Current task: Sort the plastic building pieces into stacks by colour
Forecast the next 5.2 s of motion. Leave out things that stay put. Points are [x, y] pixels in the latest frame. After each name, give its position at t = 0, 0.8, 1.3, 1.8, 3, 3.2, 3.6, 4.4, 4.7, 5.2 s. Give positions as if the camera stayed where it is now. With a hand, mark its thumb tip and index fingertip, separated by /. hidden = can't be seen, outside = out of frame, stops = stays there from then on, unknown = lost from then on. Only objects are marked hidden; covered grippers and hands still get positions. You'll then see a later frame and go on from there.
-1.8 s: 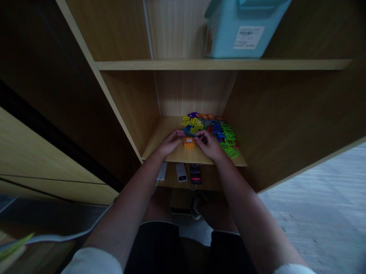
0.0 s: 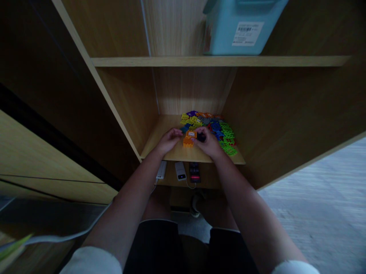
plain orange building piece: [188, 140] [187, 140] [179, 131] [176, 132] [177, 134] [175, 133] [173, 134] [174, 136] [174, 139] [173, 140]
left hand: [181, 139]/[182, 134] [188, 146]/[186, 136] [175, 131]/[173, 127] [172, 132]/[173, 129] [179, 136]/[178, 131] [178, 136]/[175, 129] [175, 131]/[176, 129] [177, 129]/[172, 131] [176, 133]/[173, 133] [171, 134]/[169, 134]

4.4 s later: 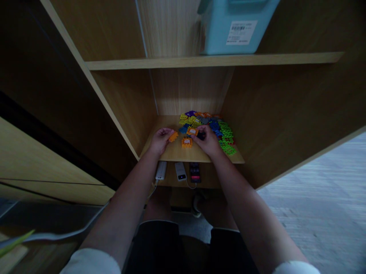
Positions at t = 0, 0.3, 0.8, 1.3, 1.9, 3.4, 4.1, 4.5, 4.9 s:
plain orange building piece: [173, 137] [173, 140] [172, 140] [169, 140] [179, 135] [186, 140] stops
left hand: [175, 130]/[170, 132] [174, 133]/[172, 134] [170, 135]/[168, 135] [174, 144]/[169, 137] [182, 139]/[178, 132] [187, 144]/[185, 137] stops

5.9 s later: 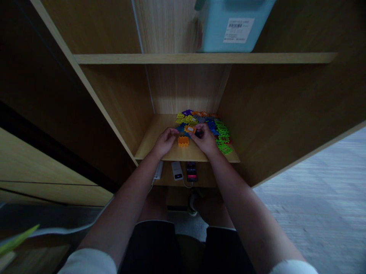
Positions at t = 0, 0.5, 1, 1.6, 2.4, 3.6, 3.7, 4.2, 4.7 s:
orange building piece with white sticker: [190, 129] [185, 136] [183, 138] stops
left hand: [175, 136]/[178, 133] [170, 131]/[177, 131] [170, 131]/[178, 133] [171, 132]/[178, 133] [180, 143]/[180, 134] stops
right hand: [190, 133]/[196, 128] [184, 141]/[189, 133] [184, 143]/[187, 135] [185, 144]/[187, 135] [185, 144]/[186, 136] [185, 144]/[186, 136] [185, 144]/[186, 136] [185, 144]/[186, 136] [186, 139]/[187, 135]

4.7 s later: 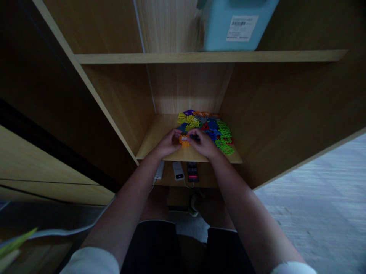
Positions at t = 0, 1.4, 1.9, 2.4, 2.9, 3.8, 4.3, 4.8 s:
left hand: [182, 146]/[182, 134] [169, 128]/[176, 134] [171, 128]/[176, 134] [172, 128]/[177, 135] stops
right hand: [188, 139]/[188, 135] [200, 133]/[196, 132] [199, 133]/[196, 133] [199, 133]/[195, 133] [199, 133]/[195, 133] [199, 117]/[202, 116] unknown

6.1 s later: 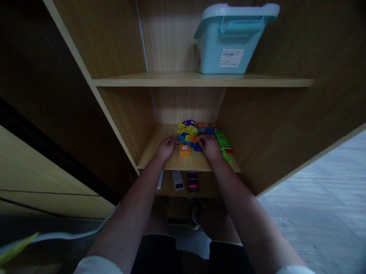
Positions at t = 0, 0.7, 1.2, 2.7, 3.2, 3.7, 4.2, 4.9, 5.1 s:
orange building piece with picture sticker: [193, 139] [187, 139] [184, 142] [185, 146] stops
right hand: [199, 141]/[198, 139] [192, 145]/[186, 143] [187, 146]/[184, 145] [188, 150]/[189, 146] [188, 151]/[188, 146] [188, 151]/[187, 145] [194, 142]/[193, 144] [201, 138]/[200, 133] [200, 140]/[196, 139]

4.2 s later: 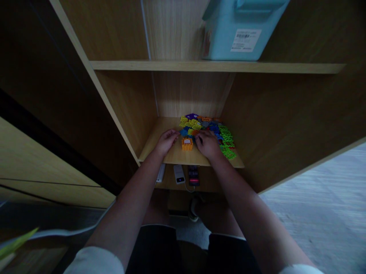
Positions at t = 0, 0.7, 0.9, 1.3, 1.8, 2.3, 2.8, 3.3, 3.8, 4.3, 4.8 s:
orange building piece with printed sticker: hidden [202, 129] [200, 133] [194, 136] [189, 137] [187, 140] stops
left hand: [180, 133]/[178, 136] [180, 133]/[178, 136] [180, 133]/[179, 135] [182, 133]/[182, 137] [182, 133]/[183, 139] [184, 139]/[183, 140] [184, 140]/[185, 139] [183, 138]/[183, 138] [179, 132]/[178, 136] stops
right hand: [197, 137]/[195, 138] [205, 132]/[204, 126] [204, 134]/[200, 133] [199, 137]/[195, 136] [194, 140]/[190, 137] [193, 142]/[186, 139] [192, 143]/[185, 136] [188, 145]/[186, 136] [190, 144]/[189, 138] stops

